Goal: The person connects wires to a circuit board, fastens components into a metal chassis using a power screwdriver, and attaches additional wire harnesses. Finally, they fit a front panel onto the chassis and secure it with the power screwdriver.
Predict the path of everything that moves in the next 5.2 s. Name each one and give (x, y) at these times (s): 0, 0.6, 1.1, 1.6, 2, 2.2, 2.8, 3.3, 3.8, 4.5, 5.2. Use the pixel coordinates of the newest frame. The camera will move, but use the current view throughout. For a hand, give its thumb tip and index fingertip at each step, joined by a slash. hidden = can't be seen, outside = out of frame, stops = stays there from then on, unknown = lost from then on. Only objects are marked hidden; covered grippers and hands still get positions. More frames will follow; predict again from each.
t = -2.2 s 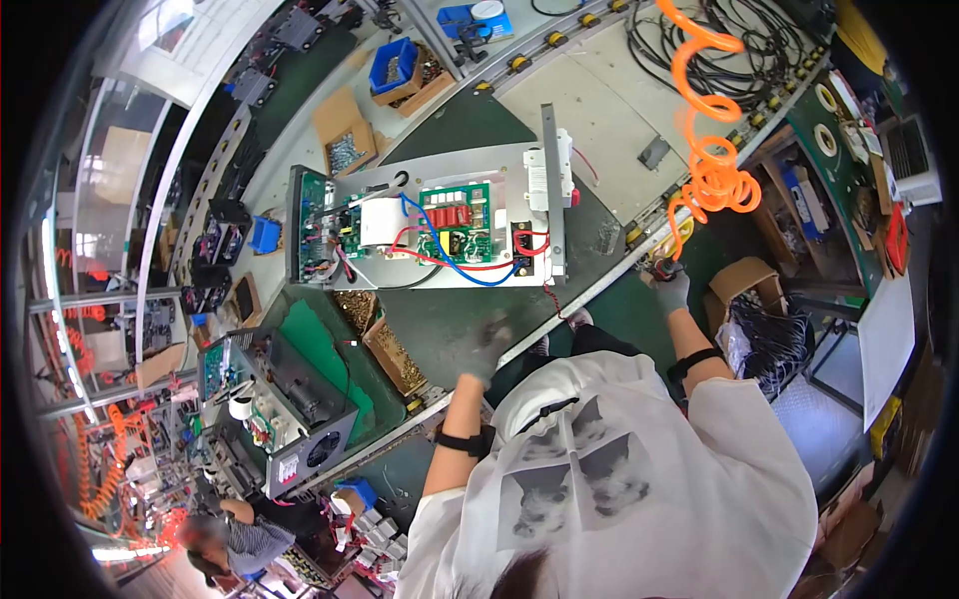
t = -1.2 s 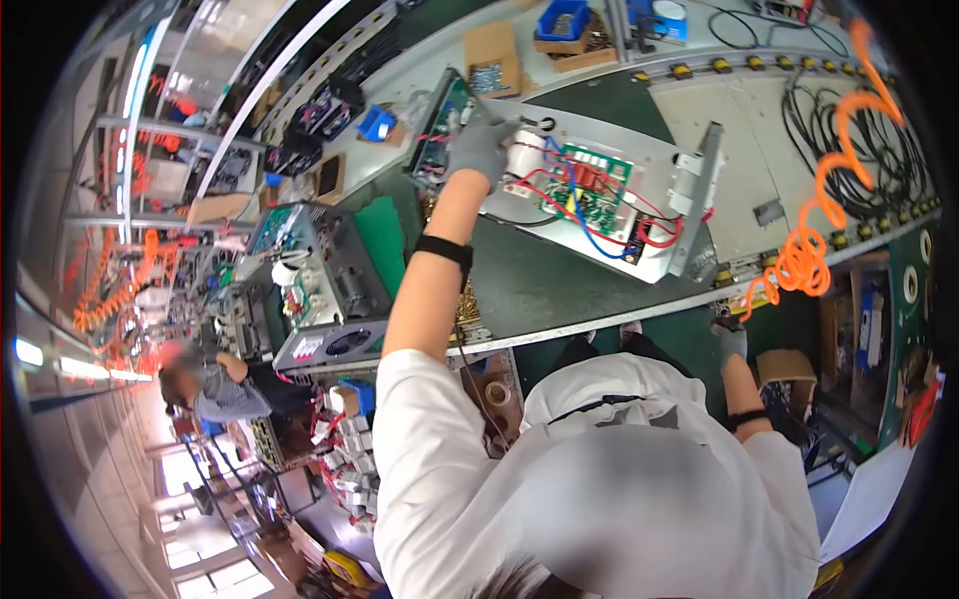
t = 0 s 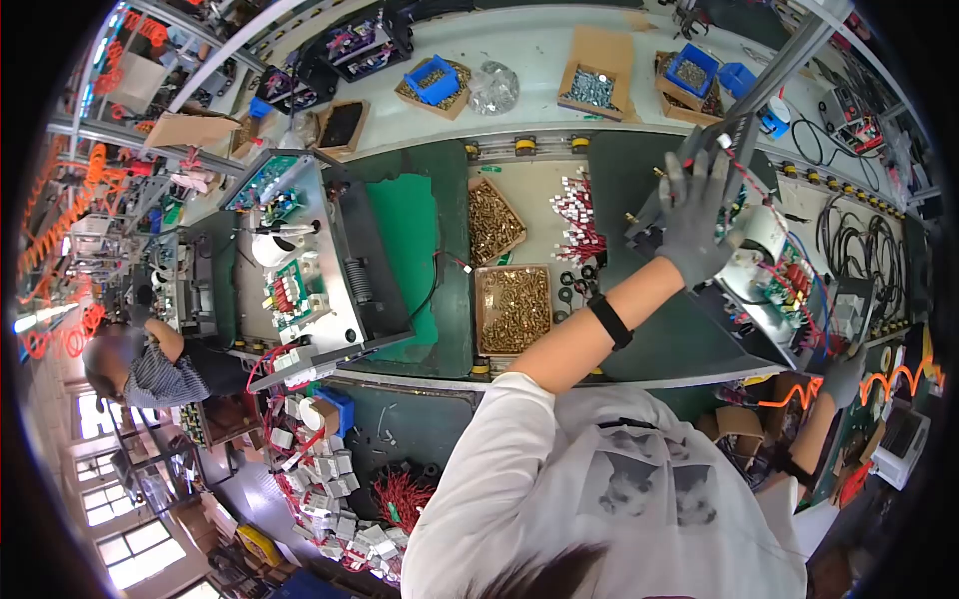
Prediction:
open metal chassis with circuit boards: (749, 262) (801, 271) (785, 261) (751, 251) stops
short twisted red wire with white connectors: hidden hidden (528, 189) (721, 380) (706, 340) (688, 341) (719, 265) (722, 260) (716, 268) (758, 345) (783, 305)
left hand: (729, 228)/(711, 158) (577, 245)/(579, 235) (536, 232)/(541, 236) (705, 381)/(705, 372) (676, 351)/(687, 330) (678, 346)/(684, 316) (646, 327)/(641, 286) (618, 327)/(613, 308) (623, 325)/(618, 310) (599, 345)/(597, 323) (738, 352)/(734, 350)
right hand: (852, 343)/(864, 340) (875, 352)/(886, 344) (864, 347)/(876, 343) (774, 376)/(786, 343) (734, 359)/(737, 335) (705, 360)/(706, 339) (729, 224)/(726, 214) (727, 217)/(727, 211) (721, 210)/(723, 201) (764, 390)/(765, 375) (747, 356)/(747, 349)

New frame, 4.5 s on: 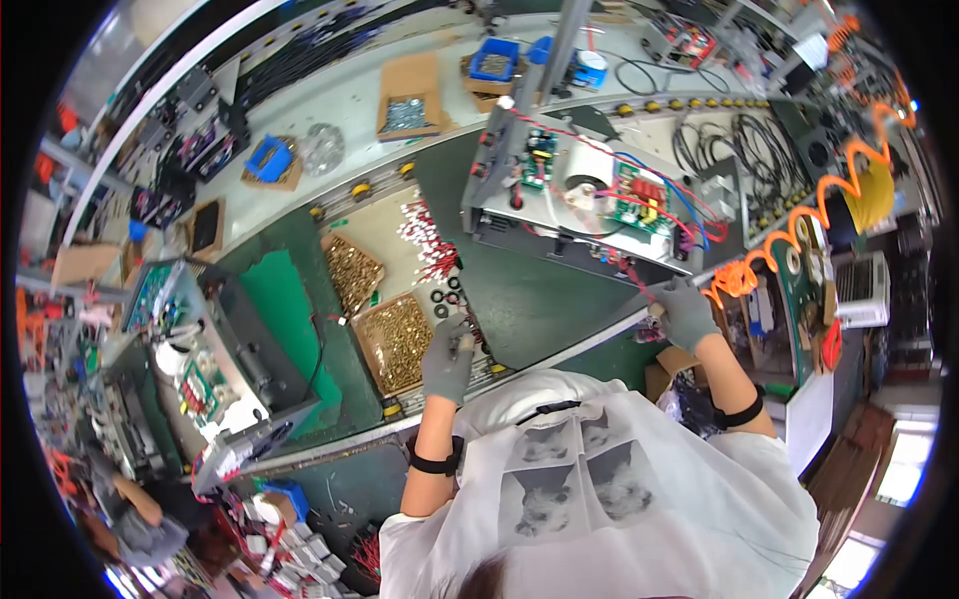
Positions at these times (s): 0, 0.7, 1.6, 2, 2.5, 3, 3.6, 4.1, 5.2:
open metal chassis with circuit boards: (602, 187) (602, 187) (602, 187) (602, 187) (602, 187) (602, 187) (609, 196) (603, 198) (590, 216)
short twisted red wire with white connectors: (629, 270) (629, 219) (592, 173) (589, 172) (587, 168) (584, 172) (599, 183) stops
left hand: (469, 339)/(460, 319) (601, 283)/(600, 284) (572, 302)/(568, 284) (571, 302)/(567, 287) (563, 299)/(561, 287) (560, 296)/(558, 286) (526, 211)/(473, 185) (537, 196)/(484, 178) (581, 312)/(589, 321)
right hand: (662, 309)/(655, 294) (611, 282)/(609, 276) (655, 221)/(655, 216) (651, 223)/(652, 215) (653, 222)/(656, 214) (653, 224)/(650, 218) (738, 186)/(751, 159) (729, 195)/(732, 160) (641, 189)/(632, 198)

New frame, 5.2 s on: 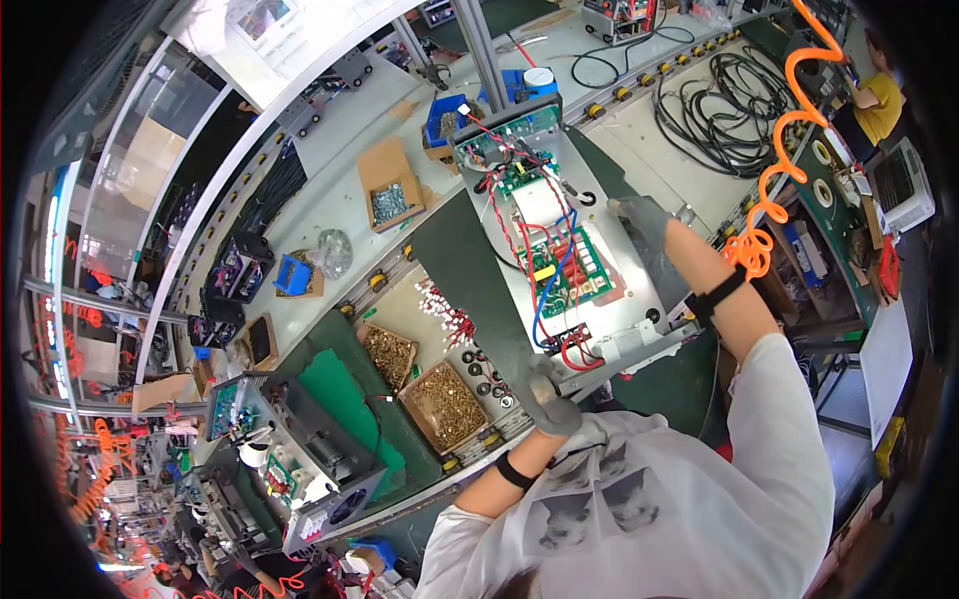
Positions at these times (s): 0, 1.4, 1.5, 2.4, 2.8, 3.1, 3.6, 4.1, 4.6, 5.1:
open metal chassis with circuit boards: (562, 255) (529, 272) stops
black sleeved cable with white connector: (506, 262) (567, 390) (581, 368) (563, 371) hidden hidden hidden hidden hidden hidden
left hand: (534, 375)/(556, 375) (590, 403)/(594, 394) (601, 395)/(608, 385) (573, 394)/(568, 377) (548, 392)/(519, 365) stops
right hand: (608, 204)/(607, 214) (599, 377)/(597, 382) (616, 372)/(614, 377) (578, 370)/(564, 358) (519, 380)/(514, 376) (511, 376)/(505, 370) (518, 386)/(510, 379) (525, 397)/(512, 381) (523, 380)/(517, 374) (516, 358)/(515, 372)

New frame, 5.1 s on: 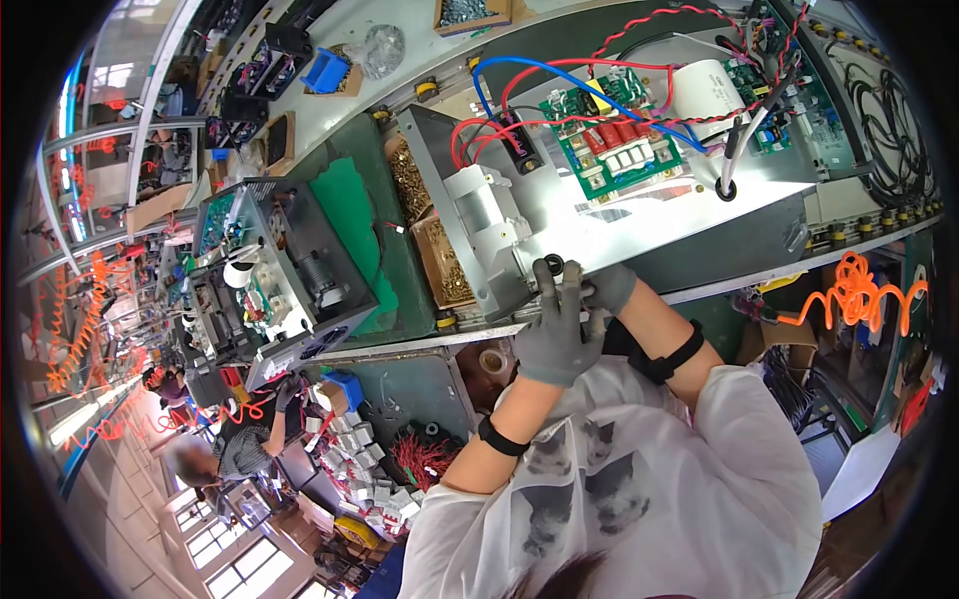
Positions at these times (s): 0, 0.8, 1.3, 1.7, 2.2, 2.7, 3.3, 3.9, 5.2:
black sleeved cable with white connector: hidden hidden hidden (540, 260) (473, 250) (515, 252) (647, 261) (822, 250) (703, 277)
left hand: (593, 311)/(569, 262) (576, 293)/(567, 264) (566, 277)/(558, 257) (545, 297)/(562, 275) (394, 303)/(393, 297) (584, 350)/(659, 373) (654, 267)/(623, 175) (740, 262)/(755, 224) (728, 280)/(751, 250)
right hand: (567, 243)/(558, 259) (578, 259)/(561, 239) (561, 268)/(547, 246) (584, 284)/(567, 275) (562, 275)/(555, 247) (566, 296)/(555, 268) (702, 174)/(657, 174) (879, 111)/(882, 84) (794, 146)/(795, 136)

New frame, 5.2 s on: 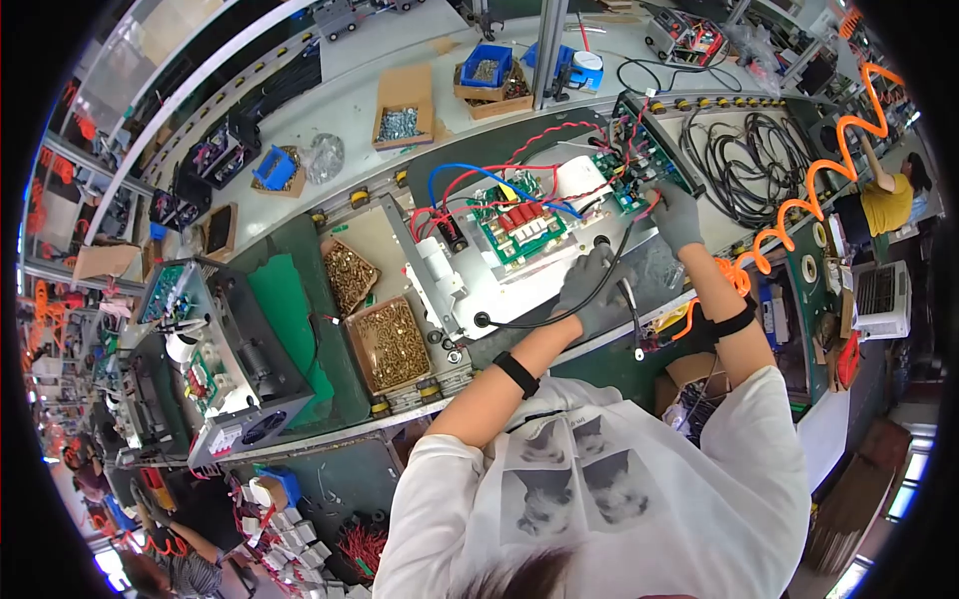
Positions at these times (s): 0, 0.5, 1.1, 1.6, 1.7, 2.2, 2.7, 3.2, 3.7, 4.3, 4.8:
black sleeved cable with white connector: (592, 292) (586, 301) (586, 305) (581, 297) (576, 309) (576, 309) (576, 309) (576, 309) (599, 278) (631, 231) (588, 273)
black ring coil with twisted red lead: hidden hidden hidden hidden hidden hidden (245, 362) (572, 413) (751, 361) (601, 263) (611, 246)
left hand: (615, 304)/(626, 276) (619, 305)/(626, 277) (621, 307)/(624, 270) (417, 351)/(417, 352) (422, 331)/(419, 325) (447, 315)/(435, 308) (250, 365)/(220, 358) (578, 450)/(548, 439) (588, 315)/(605, 290) (617, 262)/(630, 247) (623, 188)/(618, 188)
right hand: (647, 199)/(648, 192) (648, 205)/(640, 197) (643, 207)/(647, 200) (649, 195)/(653, 191) (661, 217)/(660, 214) (669, 288)/(670, 280) (694, 287)/(701, 272) (581, 455)/(547, 409) (778, 375)/(756, 373) (610, 267)/(604, 242) (625, 246)/(626, 234)

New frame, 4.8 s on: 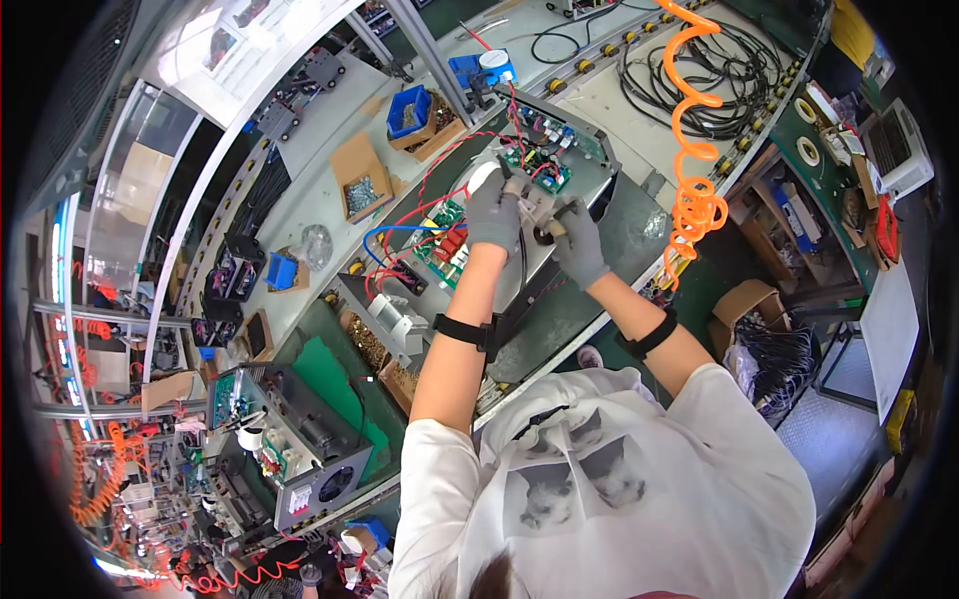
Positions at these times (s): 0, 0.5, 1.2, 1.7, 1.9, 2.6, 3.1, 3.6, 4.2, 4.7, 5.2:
black sleeved cable with white connector: (523, 270) (519, 250) (497, 325) (500, 334) (499, 335) (492, 340) (495, 339) (492, 339) (497, 336) (496, 340) (491, 343)
black ring coil with twisted red lead: (544, 234) (544, 229) (544, 228) (558, 220) (561, 222) (565, 218) (557, 217) (557, 214) (547, 221) stops
left hand: (518, 179)/(520, 179) (532, 264)/(516, 233) (535, 252)/(529, 235) (539, 249)/(531, 228) (543, 246)/(531, 229) (538, 250)/(527, 232) (544, 249)/(530, 233) (540, 241)/(527, 230) (542, 238)/(527, 230) (543, 239)/(529, 232) (549, 263)/(527, 232)
right hand: (558, 227)/(552, 216) (549, 231)/(553, 218) (549, 239)/(546, 218) (555, 220)/(555, 202) (551, 230)/(554, 214) (557, 235)/(559, 215) (550, 229)/(549, 209) (556, 227)/(545, 210) (557, 223)/(553, 208) (566, 224)/(562, 207) (585, 228)/(585, 206)

